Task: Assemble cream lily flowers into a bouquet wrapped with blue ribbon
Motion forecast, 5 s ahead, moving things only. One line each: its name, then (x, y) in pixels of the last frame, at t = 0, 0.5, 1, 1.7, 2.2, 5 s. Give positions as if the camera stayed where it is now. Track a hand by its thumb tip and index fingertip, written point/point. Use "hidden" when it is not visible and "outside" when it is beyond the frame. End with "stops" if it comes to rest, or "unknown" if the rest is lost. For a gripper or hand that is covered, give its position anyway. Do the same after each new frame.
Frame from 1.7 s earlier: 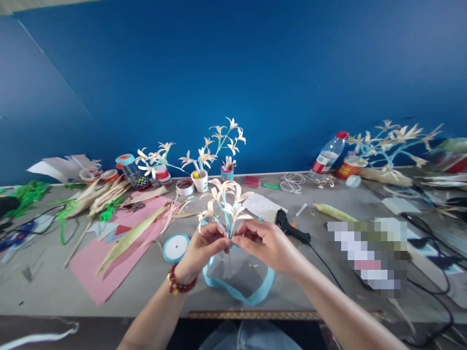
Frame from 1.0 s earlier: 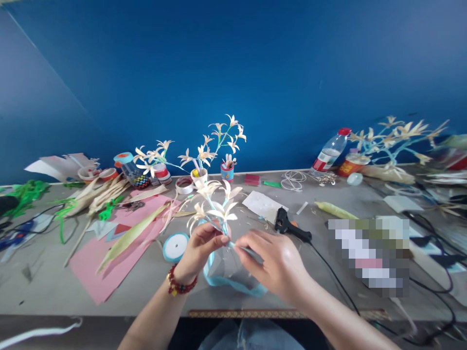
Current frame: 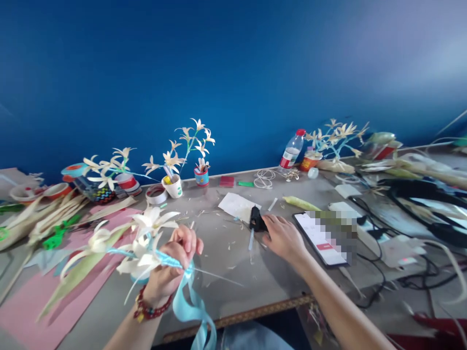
cream lily bouquet: (142, 248) (146, 249) (148, 249) (156, 244) (157, 238) (160, 238)
light blue ribbon: (191, 309) (185, 304) (182, 308) (184, 307) (188, 316) (181, 321)
black hot glue gun: (258, 221) (256, 218) (260, 205) (270, 195) (232, 267) (227, 271)
small white paper sheet: (237, 206) (237, 206) (227, 199) (230, 207) stops
left hand: (180, 271)/(184, 271) (179, 270)/(184, 272) (180, 272)/(185, 270) (181, 269)/(185, 268) (185, 263)/(189, 265) (186, 263)/(190, 265)
right hand: (269, 232)/(263, 220) (268, 225)/(256, 215) (267, 211)/(263, 217) (267, 197)/(257, 207) (239, 277)/(231, 275) (234, 282)/(234, 285)

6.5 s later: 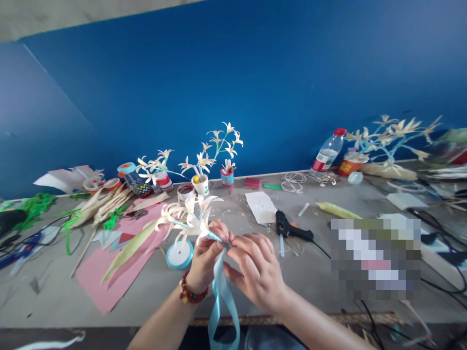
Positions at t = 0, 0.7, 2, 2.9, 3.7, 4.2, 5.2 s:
cream lily bouquet: (194, 220) (191, 226) (200, 222) (207, 225) (203, 229) (206, 233) (202, 231)
light blue ribbon: (230, 303) (237, 302) (241, 302) stops
left hand: (223, 241)/(224, 245) (223, 242)/(223, 245) (224, 249)/(226, 255) (228, 250)/(231, 254) (225, 250)/(230, 252) (227, 255)/(232, 255) (230, 244)/(228, 242)
right hand: (231, 258)/(226, 253) (240, 265)/(233, 264) (242, 248)/(243, 254) (241, 255)/(239, 254) (242, 251)/(245, 255) (244, 254)/(247, 258) (246, 251)/(249, 257)

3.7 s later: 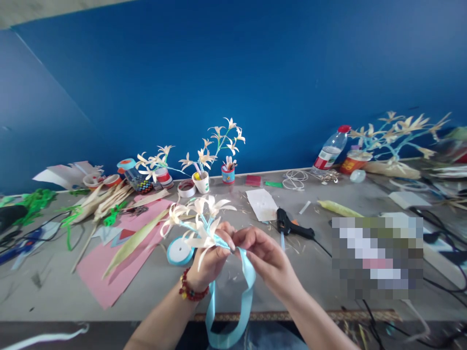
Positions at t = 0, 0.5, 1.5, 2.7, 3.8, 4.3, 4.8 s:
cream lily bouquet: (204, 227) (207, 231) (203, 229) (210, 230) (195, 247) (196, 244) (212, 229)
light blue ribbon: (247, 303) (246, 303) (244, 302) (255, 308) (250, 307) (247, 308) (252, 309)
left hand: (226, 248)/(231, 250) (228, 253)/(233, 253) (231, 242)/(229, 239) (235, 255)/(232, 257) (234, 248)/(234, 251) (235, 248)/(237, 245) (242, 246)/(238, 244)
right hand: (244, 249)/(246, 253) (246, 252)/(249, 256) (247, 249)/(251, 255) (245, 253)/(248, 254) (254, 255)/(256, 264) (253, 249)/(254, 258) (259, 242)/(253, 246)

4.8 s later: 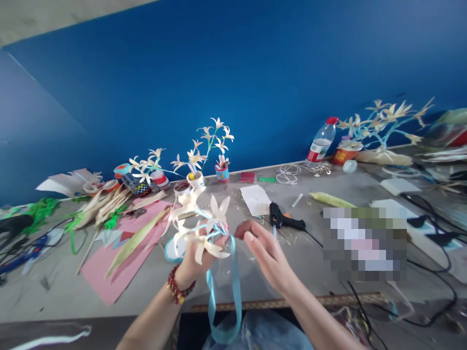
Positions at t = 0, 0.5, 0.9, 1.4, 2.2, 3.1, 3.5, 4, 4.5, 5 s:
cream lily bouquet: (201, 226) (217, 209) (221, 213) (217, 223) (208, 227) (194, 243) (191, 247) (192, 238) (176, 217) (206, 219)
light blue ribbon: (237, 297) (271, 318) (287, 322) (261, 337) (247, 330) (243, 328) (265, 305) (276, 285) (251, 237) (284, 250)
left hand: (229, 239)/(225, 238) (230, 251)/(229, 247) (237, 256)/(234, 253) (243, 252)/(241, 244) (247, 252)/(240, 255) (233, 232)/(231, 235) (228, 232)/(227, 234) (231, 244)/(232, 248) (212, 236)/(213, 243) (233, 243)/(232, 240)
right hand: (243, 234)/(239, 239) (256, 246)/(261, 249) (255, 262)/(255, 259) (252, 262)/(243, 258) (249, 260)/(247, 264) (242, 264)/(245, 271) (260, 260)/(254, 254) (288, 244)/(280, 238) (291, 227)/(285, 224) (246, 260)/(233, 249)

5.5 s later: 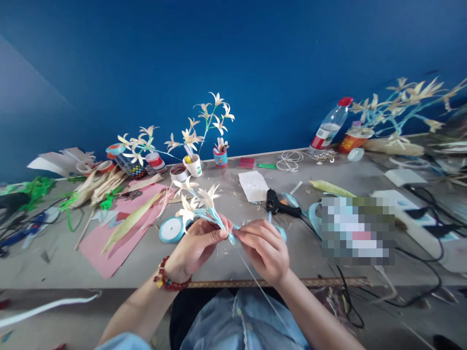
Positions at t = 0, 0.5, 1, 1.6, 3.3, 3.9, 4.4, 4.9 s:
cream lily bouquet: (201, 204) (198, 209) (200, 211) (201, 210) (173, 241) (180, 241) (199, 197) (203, 195)
light blue ribbon: (279, 232) (277, 237) (253, 239) (275, 239) (234, 240) (228, 228) (249, 245) (251, 251)
left hand: (229, 230)/(226, 232) (233, 225)/(227, 230) (236, 229)/(233, 232) (238, 233)/(234, 233) (214, 213)/(214, 216) (220, 216)/(223, 218) (230, 225)/(228, 224) (233, 226)/(229, 228)
right hand: (245, 242)/(232, 236) (238, 240)/(239, 248) (248, 236)/(244, 237) (241, 236)/(237, 239) (225, 237)/(232, 220) (239, 231)/(229, 233) (239, 224)/(240, 229) (240, 227)/(250, 235)

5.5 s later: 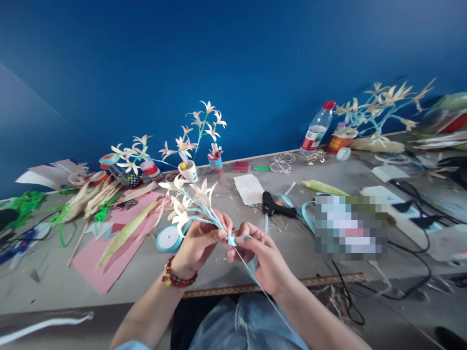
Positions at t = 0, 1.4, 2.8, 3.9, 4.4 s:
cream lily bouquet: (196, 202) (174, 219) hidden (198, 227) (197, 223)
light blue ribbon: (250, 262) (243, 265) hidden (244, 279) (252, 273)
left hand: (228, 231)/(223, 233) (219, 220)/(216, 223) unknown
right hand: (236, 237)/(246, 242) (244, 245)/(242, 244) (244, 247)/(241, 244) (254, 238)/(250, 244) (248, 242)/(255, 244)

